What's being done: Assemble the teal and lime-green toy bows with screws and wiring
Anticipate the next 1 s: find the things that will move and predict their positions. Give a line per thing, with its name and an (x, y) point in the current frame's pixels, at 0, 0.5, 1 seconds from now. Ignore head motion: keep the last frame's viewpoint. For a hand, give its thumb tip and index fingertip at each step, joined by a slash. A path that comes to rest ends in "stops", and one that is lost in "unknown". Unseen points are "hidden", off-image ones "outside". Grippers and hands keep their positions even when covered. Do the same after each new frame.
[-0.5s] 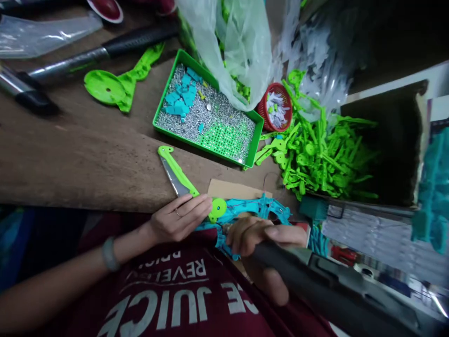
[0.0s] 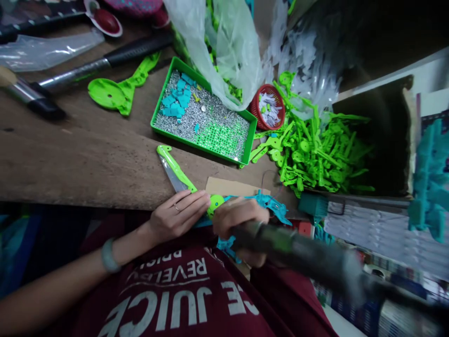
grey electric screwdriver: (298, 255) (309, 139) (310, 104)
teal and lime-green toy bow: (228, 203) (216, 201) (194, 201)
left hand: (198, 214)/(211, 207) (222, 221)/(233, 200) (194, 208)/(203, 190)
right hand: (221, 200)/(225, 191) (296, 150)/(295, 136) (240, 197)/(236, 197)

